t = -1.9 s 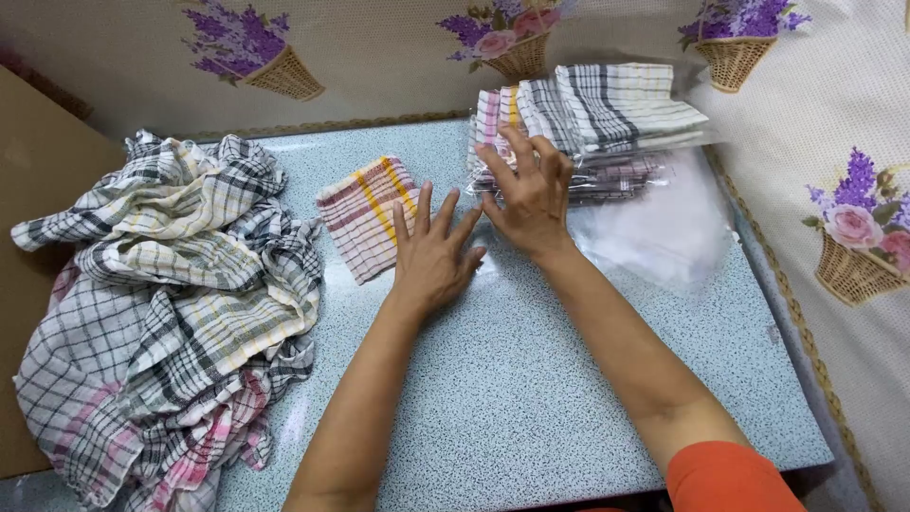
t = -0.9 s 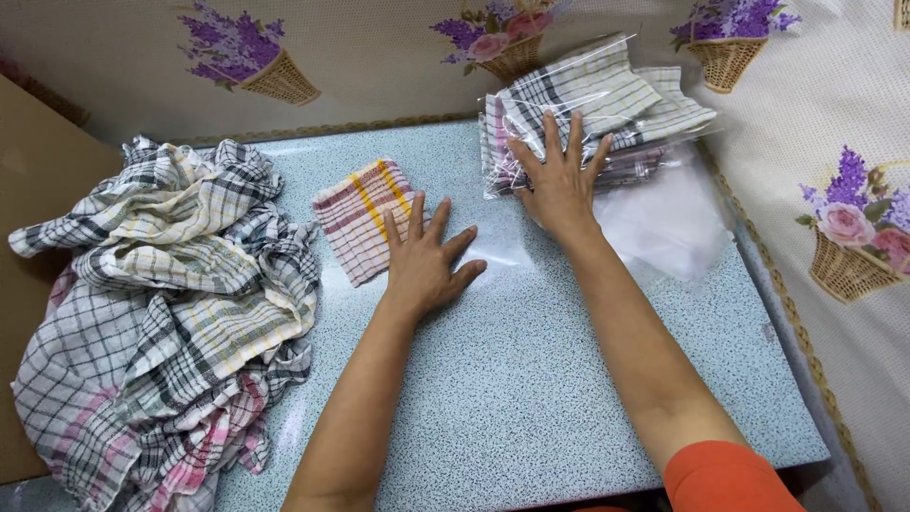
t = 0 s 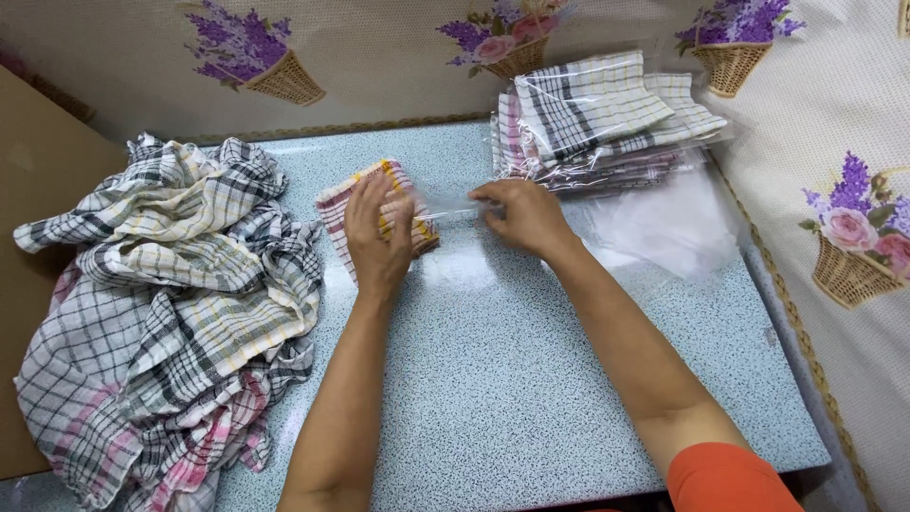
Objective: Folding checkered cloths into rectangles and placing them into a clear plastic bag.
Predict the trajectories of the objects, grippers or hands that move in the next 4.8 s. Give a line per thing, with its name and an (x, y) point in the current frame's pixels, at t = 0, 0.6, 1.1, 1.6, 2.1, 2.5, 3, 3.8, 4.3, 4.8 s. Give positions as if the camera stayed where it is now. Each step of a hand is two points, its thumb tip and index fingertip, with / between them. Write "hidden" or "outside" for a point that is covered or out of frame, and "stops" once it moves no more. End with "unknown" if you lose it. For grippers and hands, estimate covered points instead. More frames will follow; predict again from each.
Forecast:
maroon and yellow checkered cloth: (370, 218) (370, 218) (370, 218) (370, 218) (370, 218) (370, 218) (374, 223) (367, 217) (389, 189) (424, 233)
clear plastic bag: (462, 228) (449, 190) (443, 179) (458, 173) (462, 196) (460, 187) (469, 179) (499, 161) (495, 168) (490, 163)
left hand: (408, 201)/(392, 182) (422, 210)/(384, 173) (476, 246)/(444, 189) (411, 213)/(414, 184) (417, 216)/(412, 198) (393, 207)/(399, 199) (423, 214)/(406, 205) (423, 235)/(398, 205) (389, 224)/(392, 212) (462, 250)/(453, 231)
right hand: (488, 220)/(472, 198) (475, 205)/(464, 183) (483, 181)/(487, 146) (435, 209)/(451, 159) (424, 252)/(425, 203) (425, 244)/(429, 203) (473, 193)/(462, 170) (465, 207)/(448, 193) (463, 211)/(452, 207) (466, 210)/(461, 202)

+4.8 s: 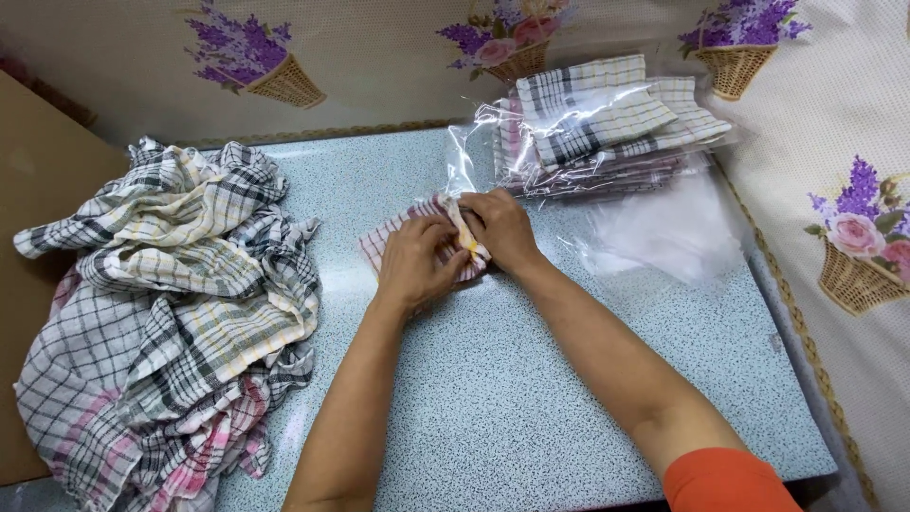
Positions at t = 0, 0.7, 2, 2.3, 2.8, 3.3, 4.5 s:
maroon and yellow checkered cloth: (424, 239) (409, 234) (436, 246) (439, 276) (455, 240) (467, 242) (421, 179)
clear plastic bag: (491, 168) (477, 167) (468, 164) (446, 175) (409, 171) (404, 178) (418, 194)
left hand: (463, 255)/(453, 236) (462, 245)/(435, 213) (421, 226)/(422, 205) (410, 233)/(403, 216) (406, 222)/(400, 219) (419, 234)/(411, 241) (426, 224)/(415, 236)
right hand: (467, 215)/(461, 207) (456, 216)/(450, 204) (463, 218)/(447, 214) (456, 224)/(444, 228) (429, 267)/(436, 247) (435, 260)/(430, 220) (388, 210)/(388, 172)

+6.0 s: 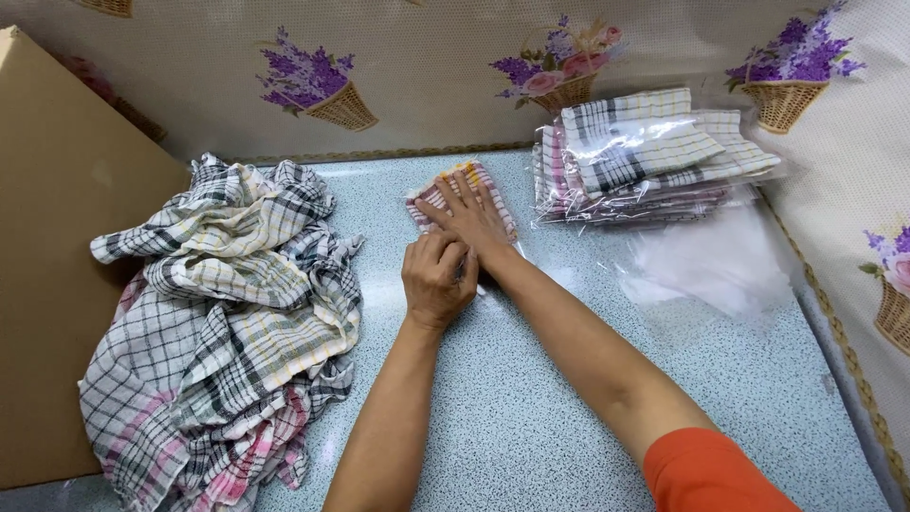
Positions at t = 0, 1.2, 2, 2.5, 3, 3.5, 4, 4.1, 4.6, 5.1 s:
maroon and yellow checkered cloth: (461, 203) (460, 208) (459, 209) (468, 213) (609, 151) (608, 146) (670, 132) (663, 135) (641, 139) (652, 139)
clear plastic bag: (461, 216) (460, 218) (459, 219) (476, 218) (628, 151) (627, 144) (684, 129) (677, 134) (655, 138) (667, 137)
left hand: (470, 245)/(465, 255) (437, 233)/(425, 219) (444, 234)/(431, 220) (428, 226)/(423, 217) (432, 227)/(427, 219) (436, 230)/(427, 216) (438, 232)/(427, 215) (439, 231)/(426, 214) (440, 240)/(428, 221) (298, 241)/(254, 216)
right hand: (429, 232)/(417, 205) (443, 237)/(434, 202) (461, 256)/(462, 217) (482, 235)/(467, 223) (649, 158)/(661, 142) (659, 141)/(717, 104) (751, 134)/(760, 111) (751, 143)/(763, 100) (616, 142)/(650, 120) (474, 240)/(479, 213)

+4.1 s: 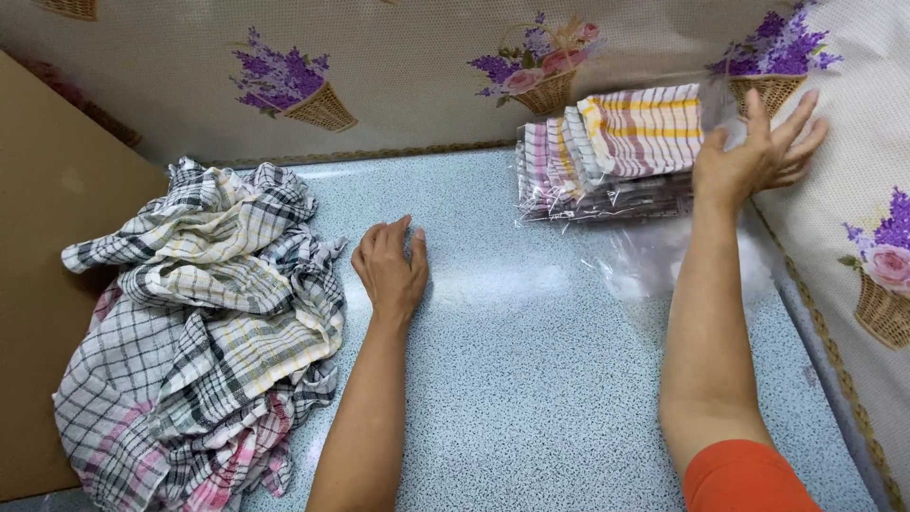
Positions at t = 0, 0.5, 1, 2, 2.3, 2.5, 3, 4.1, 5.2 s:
maroon and yellow checkered cloth: (643, 132) (620, 136) (629, 136) stops
clear plastic bag: (657, 131) (634, 136) (644, 134) stops
grey and white checkered cloth: (188, 223) (188, 223) (191, 231) (441, 212) (443, 219) (437, 212) (433, 208) (418, 239) (424, 274)
left hand: (419, 233)/(407, 216) (421, 242)/(409, 223) (275, 247)/(229, 222) (412, 237)/(407, 224) (423, 251)/(419, 241) (395, 229)/(393, 222) (419, 243)/(398, 215) (453, 269)/(433, 228) (379, 246)/(350, 220)
right hand: (729, 139)/(740, 96) (595, 141)/(629, 118) (456, 241)/(461, 214) (472, 229)/(476, 217) (470, 238)/(485, 235) (464, 250)/(470, 216) (472, 238)/(469, 206) (470, 230)/(472, 201) (471, 261)/(478, 250)

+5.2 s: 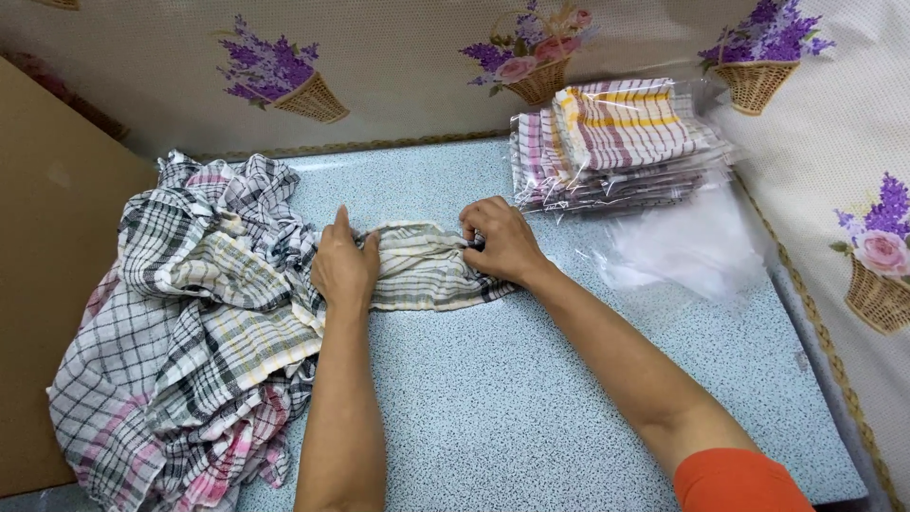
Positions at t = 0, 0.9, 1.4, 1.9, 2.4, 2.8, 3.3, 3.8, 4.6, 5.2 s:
grey and white checkered cloth: (419, 266) (429, 279) (428, 263) (429, 253) (421, 241) (414, 235) (413, 210) (404, 219) (406, 220) (406, 227)
left hand: (374, 238)/(344, 212) (339, 220)/(339, 209) (371, 214)/(369, 211) (381, 221)/(375, 233) (382, 230)/(351, 216) (373, 230)/(337, 213) (447, 247)/(432, 219) (379, 212)/(377, 202) (380, 219)/(377, 214) (402, 220)/(403, 220)
right hand: (466, 253)/(473, 242) (475, 232)/(476, 224) (480, 202)/(468, 180) (435, 264)/(457, 208) (443, 248)/(461, 200) (440, 343)/(447, 307) (464, 215)/(462, 218) (457, 225)/(451, 212) (470, 216)/(483, 190) (474, 211)/(493, 197)

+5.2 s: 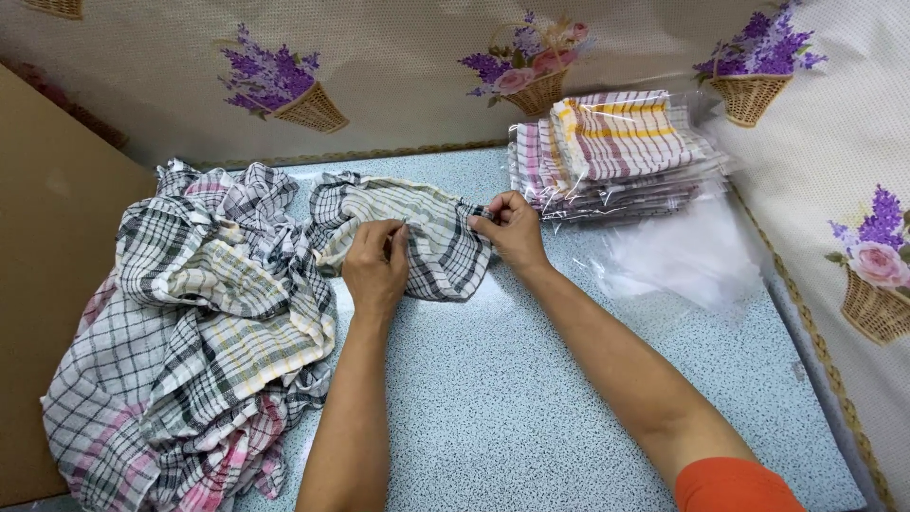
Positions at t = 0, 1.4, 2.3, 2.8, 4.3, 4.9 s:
grey and white checkered cloth: (404, 235) (401, 229) (402, 230) (399, 232) (411, 251) (429, 265)
left hand: (400, 228)/(401, 228) (443, 247)/(440, 246) (437, 252)/(433, 238) (440, 249)/(436, 231) (401, 241)/(388, 214) (422, 267)/(414, 249)
right hand: (472, 219)/(490, 206) (458, 237)/(460, 221) (453, 233)/(452, 225) (454, 238)/(452, 223) (473, 222)/(466, 210) (466, 243)/(461, 234)

